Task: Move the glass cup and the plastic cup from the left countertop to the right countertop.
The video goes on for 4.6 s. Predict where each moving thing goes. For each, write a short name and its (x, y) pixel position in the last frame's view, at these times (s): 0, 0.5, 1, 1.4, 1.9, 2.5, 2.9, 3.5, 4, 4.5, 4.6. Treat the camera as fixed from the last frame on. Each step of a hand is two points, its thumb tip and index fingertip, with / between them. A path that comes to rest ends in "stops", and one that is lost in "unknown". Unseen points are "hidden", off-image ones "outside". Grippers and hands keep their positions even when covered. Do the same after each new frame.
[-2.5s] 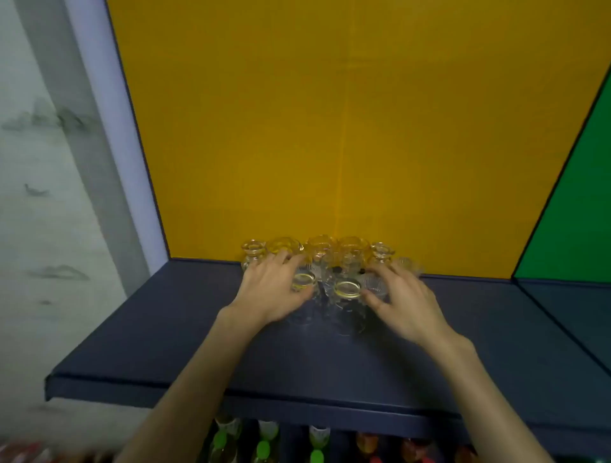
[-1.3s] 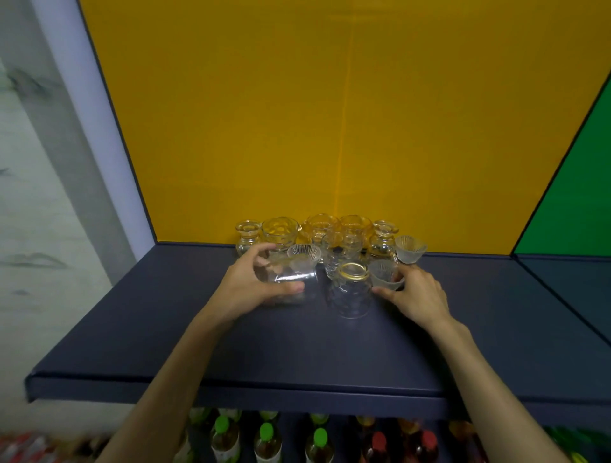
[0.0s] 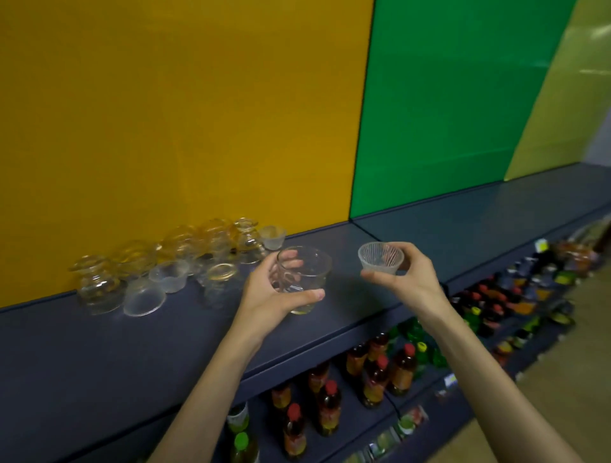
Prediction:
clear glass tumbler: (303, 278) (515, 268) outside (582, 220) (538, 188) (505, 184) (495, 185) (501, 181) (511, 178) stops
small ribbed plastic cup: (380, 259) outside outside outside (595, 185) (587, 165) (586, 161) (575, 161) (574, 160) outside outside
left hand: (324, 297)/(300, 256) (545, 286)/(500, 247) outside/(607, 235) (603, 230)/(570, 208) (553, 191)/(525, 180) (517, 185)/(490, 178) (507, 186)/(479, 182) (509, 179)/(483, 167) (517, 175)/(492, 165) (523, 174)/(500, 164) (526, 175)/(501, 166)
right hand: (361, 273)/(380, 249) (560, 277)/(573, 255) outside (609, 241)/outside (557, 206)/(563, 195) (535, 192)/(534, 182) (526, 189)/(523, 179) (515, 190)/(512, 182) (512, 190)/(507, 181) (520, 177)/(510, 170) (520, 177)/(509, 170)

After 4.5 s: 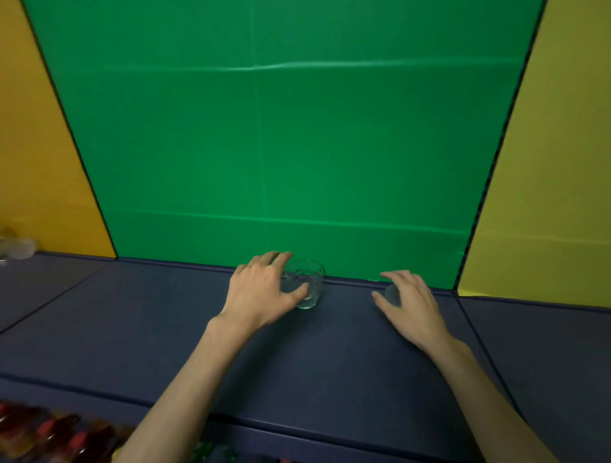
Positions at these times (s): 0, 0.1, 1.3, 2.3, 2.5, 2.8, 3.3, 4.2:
left hand: (308, 283)/(289, 250) (295, 287)/(277, 253) outside outside outside outside outside outside
right hand: (373, 291)/(383, 271) (352, 289)/(357, 270) outside outside outside outside outside outside

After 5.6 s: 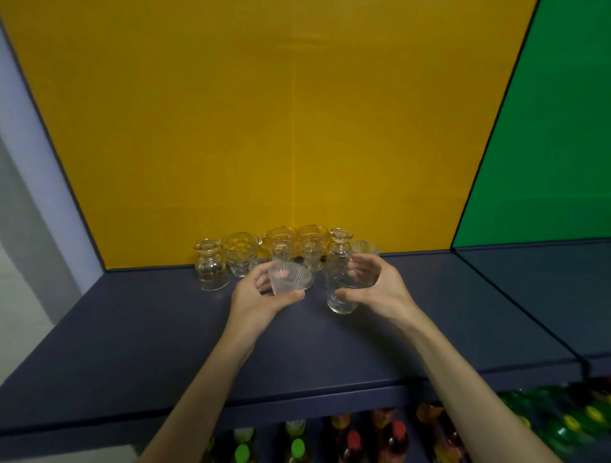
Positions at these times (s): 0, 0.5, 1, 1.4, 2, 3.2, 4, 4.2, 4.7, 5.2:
small ribbed plastic cup: (288, 279) (390, 295) outside outside outside (590, 246) outside outside outside outside
clear glass tumbler: (347, 284) (451, 302) outside outside outside outside stops
left hand: (302, 295)/(284, 266) (402, 320)/(386, 282) outside outside outside outside/(604, 238) outside outside outside outside
right hand: (336, 296)/(351, 261) (438, 314)/(462, 275) outside outside outside outside outside outside outside outside

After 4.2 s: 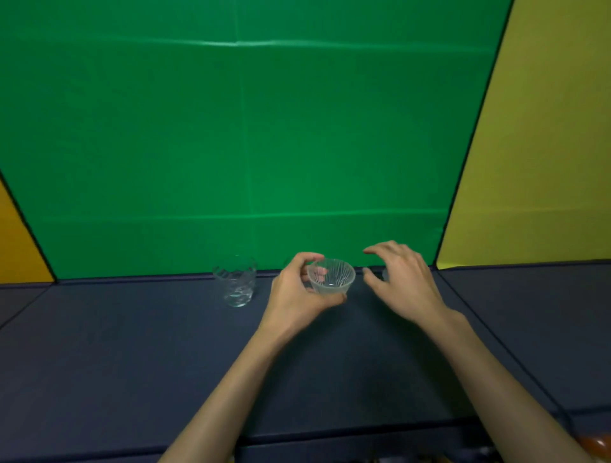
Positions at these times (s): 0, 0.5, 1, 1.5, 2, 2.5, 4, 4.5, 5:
small ribbed plastic cup: (331, 277) (365, 286) stops
left hand: (343, 300)/(324, 262) (382, 298)/(351, 275) (379, 290)/(361, 259) (309, 280)/(290, 257) (60, 339)/(47, 298) outside outside outside outside
right hand: (365, 270)/(366, 250) (429, 282)/(429, 263) (417, 281)/(414, 264) (328, 270)/(324, 248) (98, 323)/(100, 294) outside outside outside outside

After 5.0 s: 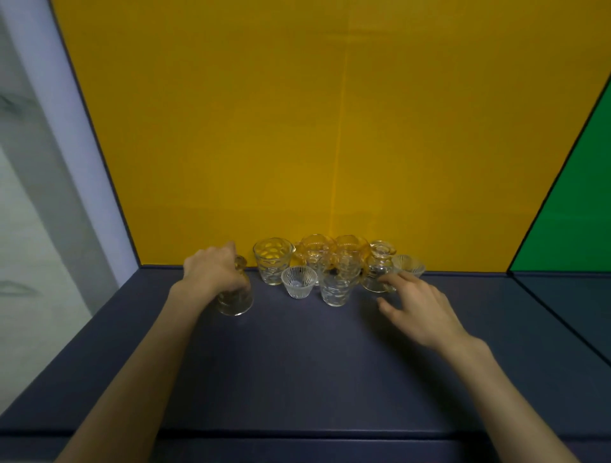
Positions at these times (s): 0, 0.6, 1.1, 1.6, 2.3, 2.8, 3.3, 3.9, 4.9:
amber footed glass mug: (235, 288) (248, 281) (249, 270) (268, 283) (283, 296) (378, 304) outside outside outside
clear glass tumbler: (337, 284) (337, 284) (337, 284) (340, 285) (345, 293) (465, 319) outside outside outside
left hand: (247, 281)/(231, 257) (262, 289)/(228, 266) (265, 271)/(243, 258) (291, 292)/(255, 253) (305, 301)/(279, 273) (403, 311)/(374, 278) outside outside outside
right hand: (377, 298)/(378, 279) (361, 294)/(367, 279) (357, 290)/(363, 276) (334, 295)/(359, 266) (323, 297)/(352, 269) (436, 323)/(477, 296) outside outside outside

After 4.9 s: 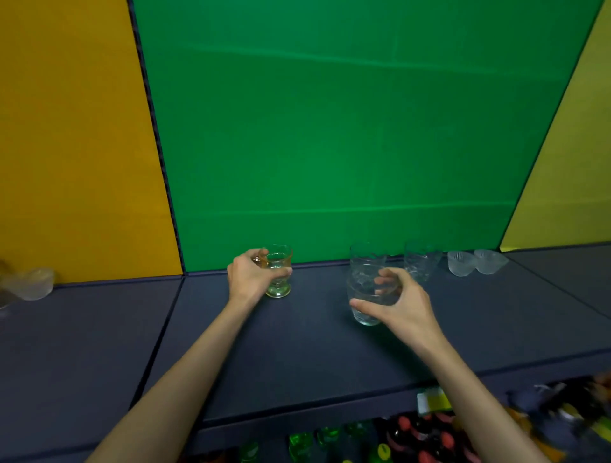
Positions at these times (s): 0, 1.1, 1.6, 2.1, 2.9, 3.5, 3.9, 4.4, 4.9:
clear glass tumbler: (371, 295) (461, 299) (478, 300) (485, 294) hidden hidden hidden hidden hidden
left hand: (292, 270)/(267, 256) (390, 291)/(364, 266) (399, 297)/(372, 270) (349, 300)/(318, 272) outside outside outside outside outside
right hand: (351, 303)/(377, 273) (439, 306)/(450, 279) (454, 301)/(456, 263) (384, 294)/(373, 268) (15, 398)/(41, 343) outside outside outside outside

